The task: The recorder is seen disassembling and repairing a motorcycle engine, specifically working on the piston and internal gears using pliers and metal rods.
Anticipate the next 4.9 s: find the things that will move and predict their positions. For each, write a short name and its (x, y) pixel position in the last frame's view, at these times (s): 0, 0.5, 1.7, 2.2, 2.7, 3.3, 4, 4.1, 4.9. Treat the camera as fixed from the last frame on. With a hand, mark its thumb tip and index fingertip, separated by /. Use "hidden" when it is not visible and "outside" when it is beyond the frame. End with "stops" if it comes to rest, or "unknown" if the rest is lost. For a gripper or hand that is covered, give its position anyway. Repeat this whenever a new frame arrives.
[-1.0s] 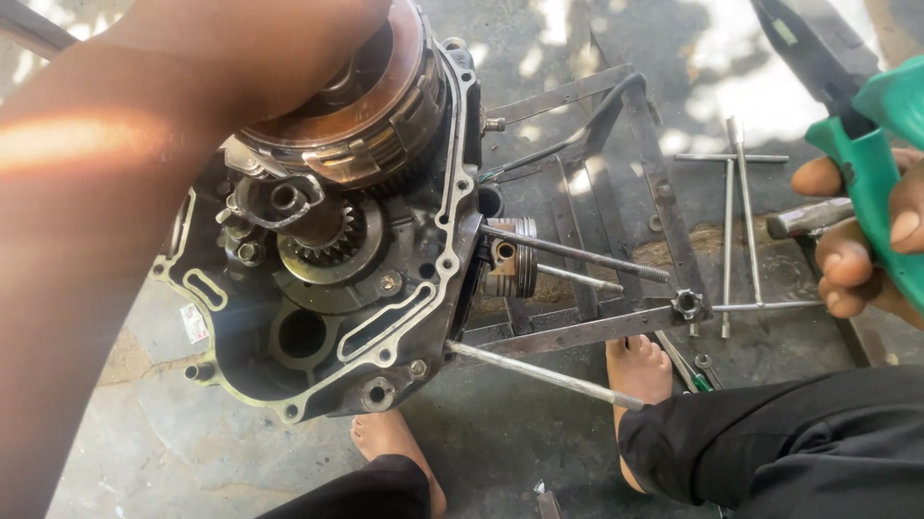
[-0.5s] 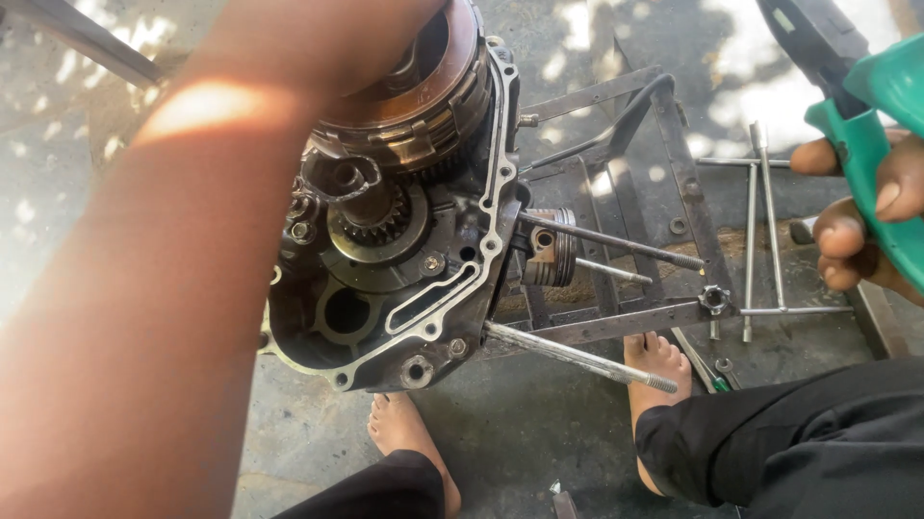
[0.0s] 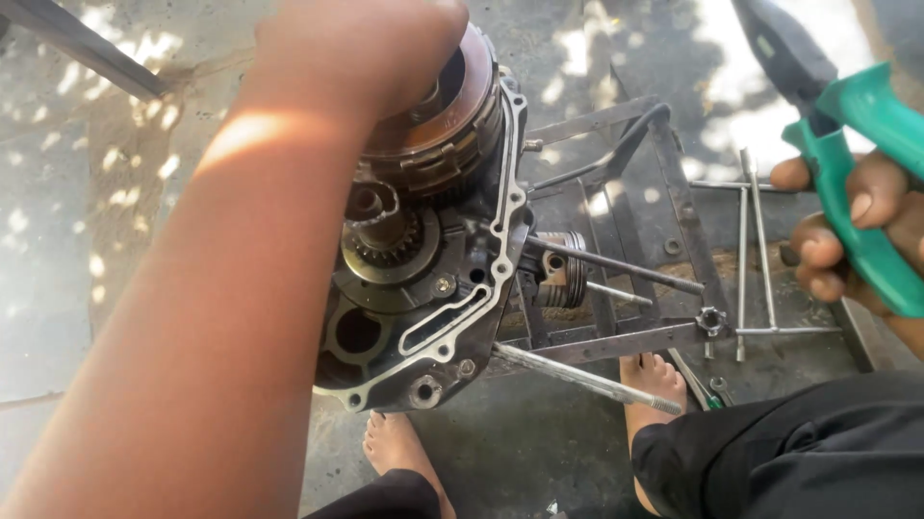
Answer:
green-handled pliers: (820, 115) (796, 121) (841, 123) outside outside outside outside outside (867, 466)
small notched metal nut: (710, 320) (710, 320) (710, 320) (710, 320) (728, 316) (761, 308) (771, 331) (813, 267) (714, 404)
left hand: outside outside (455, 44)/(402, 42) outside (707, 333)/(708, 301) (774, 357)/(776, 293) (843, 491)/(731, 323) outside/(737, 355) outside/(668, 461)
right hand: (878, 205)/(878, 216) (871, 234)/(821, 218) (911, 294)/(875, 253) outside outside outside outside (900, 425)/outside (808, 501)/(861, 472)

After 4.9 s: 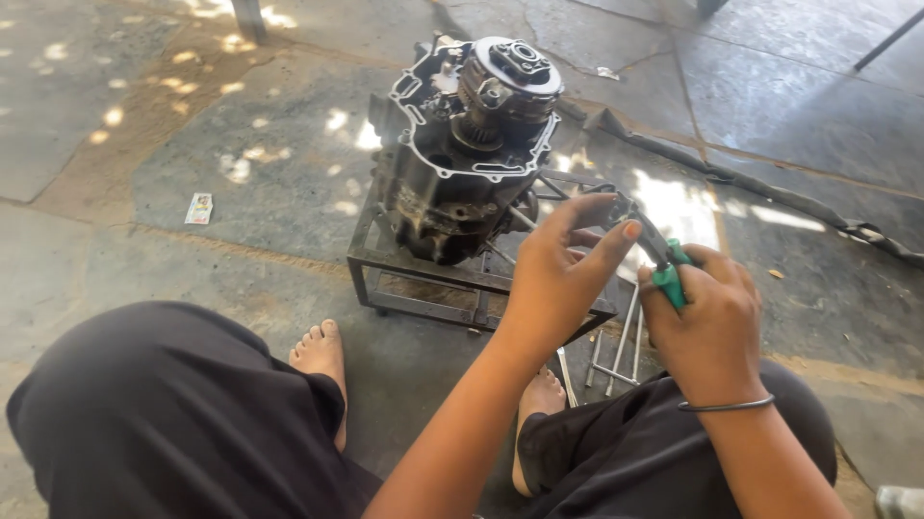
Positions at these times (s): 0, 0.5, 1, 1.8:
green-handled pliers: (664, 264) (643, 266) (683, 220) (676, 223)
small notched metal nut: (621, 211) (549, 145) (493, 93) hidden
left hand: (634, 231)/(606, 197) (603, 188)/(598, 188) (496, 98)/(490, 69) (479, 109)/(486, 78)
right hand: (640, 277)/(662, 284) (628, 279)/(650, 299) (665, 226)/(673, 240) (660, 234)/(669, 256)

